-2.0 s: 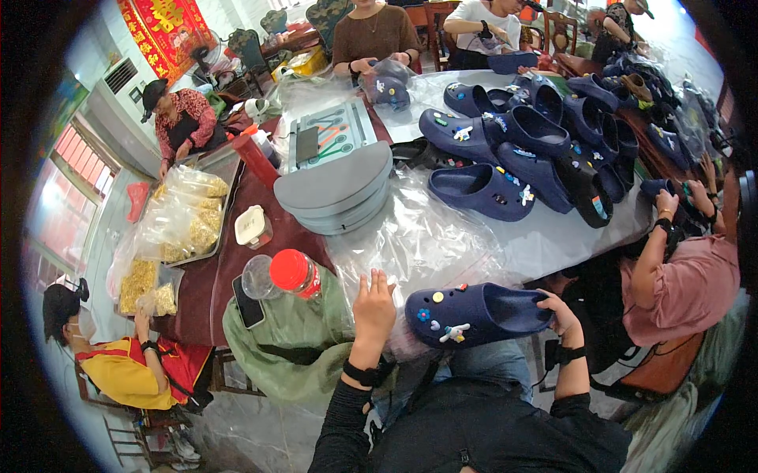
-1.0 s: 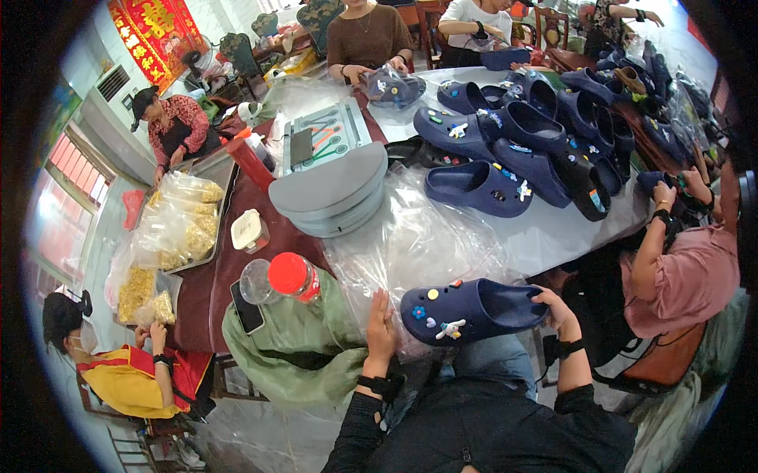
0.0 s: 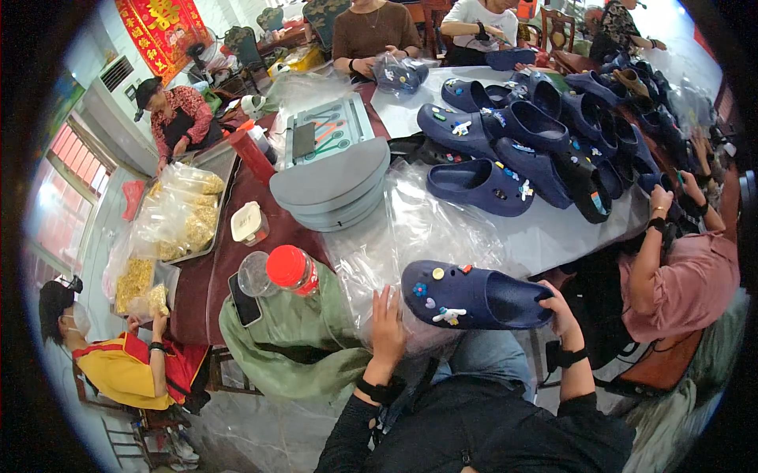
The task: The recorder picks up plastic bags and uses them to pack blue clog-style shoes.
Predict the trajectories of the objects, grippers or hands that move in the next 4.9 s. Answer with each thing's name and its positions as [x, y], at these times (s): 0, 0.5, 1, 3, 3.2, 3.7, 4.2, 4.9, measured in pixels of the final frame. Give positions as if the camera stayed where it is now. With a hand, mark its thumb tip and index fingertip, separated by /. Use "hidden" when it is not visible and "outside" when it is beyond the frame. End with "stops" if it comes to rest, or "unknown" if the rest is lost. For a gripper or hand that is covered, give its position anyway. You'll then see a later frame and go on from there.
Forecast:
navy clog with flower and astronaut charms: [476, 297] [460, 286] [435, 291] [420, 277] [421, 277] [421, 283] [477, 266] [484, 269]
clear plastic bag: [410, 248] [410, 248] [415, 245] [400, 252] [400, 248] [399, 251] [442, 212] [450, 219]
left hand: [399, 313]/[397, 291] [391, 311]/[383, 282] [390, 300]/[385, 273] [371, 286]/[358, 269] [368, 274]/[352, 255] [380, 274]/[357, 257] [376, 269]/[359, 251] [365, 248]/[353, 230]
right hand: [543, 303]/[534, 292] [516, 337]/[518, 315] [489, 333]/[499, 308] [430, 265]/[419, 250] [429, 261]/[419, 245] [434, 265]/[422, 254] [513, 264]/[504, 243] [523, 268]/[515, 247]

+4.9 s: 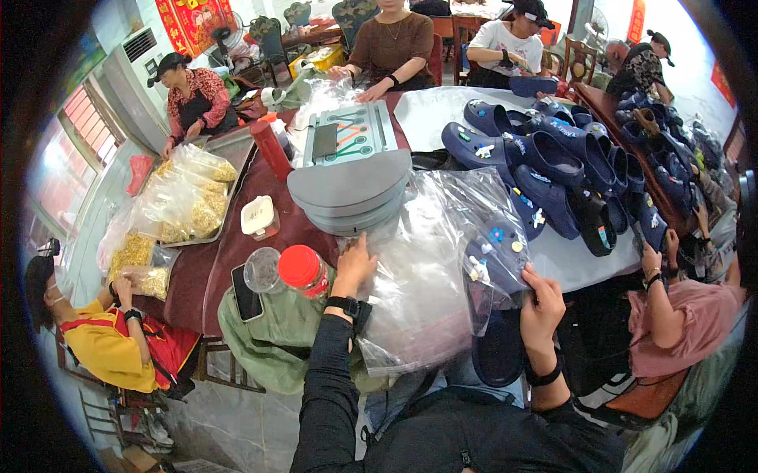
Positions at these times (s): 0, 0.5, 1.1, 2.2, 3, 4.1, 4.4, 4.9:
navy clog with flower and astronaut charms: [497, 290] [494, 291] [483, 295] [427, 286] [418, 280] [464, 267] [460, 266] [448, 271]
clear plastic bag: [469, 239] [465, 240] [456, 241] [427, 231] [440, 243] [463, 238] [464, 234] [458, 247]
left hand: [378, 256]/[367, 237] [383, 251]/[372, 233] [403, 276]/[387, 248] [416, 313]/[415, 305] [397, 300]/[414, 298] [443, 335]/[445, 318] [432, 312]/[399, 288] [436, 299]/[432, 269]
right hand: [533, 292]/[529, 272] [528, 291]/[524, 271] [504, 295]/[498, 279] [449, 284]/[453, 266] [417, 359]/[448, 300] [484, 332]/[488, 308] [461, 336]/[477, 314] [452, 342]/[468, 314]

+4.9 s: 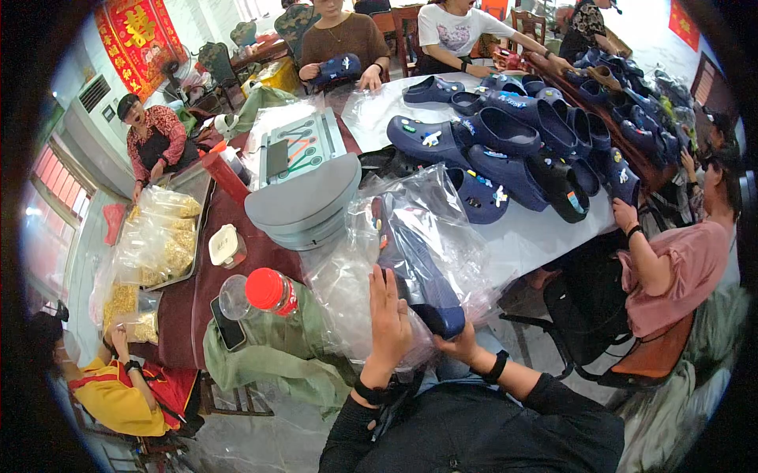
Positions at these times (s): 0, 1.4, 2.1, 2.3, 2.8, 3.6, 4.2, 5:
navy clog with flower and astronaut charms: [415, 267] [366, 272] [364, 276] [365, 271] [365, 267] [365, 267] [366, 270] [375, 266]
clear plastic bag: [417, 242] [396, 252] [395, 255] [393, 253] [395, 249] [393, 241] [387, 247] [400, 249]
navy clog with blue lettering charm: [502, 131] [502, 131] [502, 131] [502, 131] [502, 131] [521, 135] [465, 377] [512, 332]
left hand: [402, 299]/[391, 270] [381, 327]/[386, 302] [410, 336]/[387, 303] [410, 337]/[388, 305] [414, 329]/[391, 298] [416, 325]/[392, 296] [423, 318]/[368, 297] [422, 300]/[380, 275]
right hand: [432, 337]/[442, 306] [395, 341]/[399, 290] [468, 238]/[458, 232] [511, 167]/[516, 152] [505, 158]/[500, 135] [537, 164]/[548, 168] [548, 368]/[549, 349] [587, 365]/[589, 343]

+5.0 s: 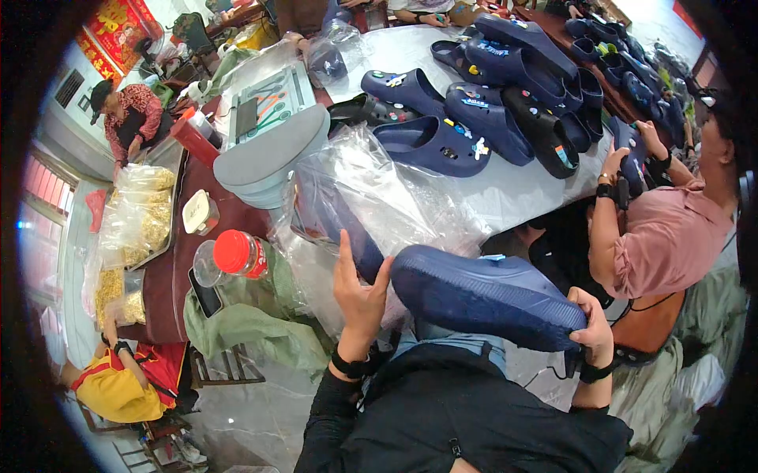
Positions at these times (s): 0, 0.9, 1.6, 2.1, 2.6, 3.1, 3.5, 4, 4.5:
navy clog with flower and astronaut charms: [335, 222] [332, 225] [320, 227] [316, 220] [317, 220] [327, 217] [327, 210] stops
navy clog with blue lettering charm: [486, 296] [409, 264] [377, 251] [374, 250] [370, 261] [357, 252] [360, 232] [368, 219] [367, 220]
left hand: [387, 258]/[340, 232] [392, 284]/[351, 258] [387, 312]/[354, 271] [402, 311]/[366, 294] [402, 322]/[369, 293] [332, 301]/[306, 288] [329, 282]/[314, 284] [319, 271]/[303, 273] [318, 273]/[295, 270]
right hand: [569, 338]/[573, 312] [429, 353]/[449, 323] [394, 338]/[407, 303] [421, 277]/[421, 258] [400, 246]/[406, 244] [358, 277]/[376, 274] [355, 278]/[376, 275] [352, 283]/[370, 279] [362, 284]/[376, 281]

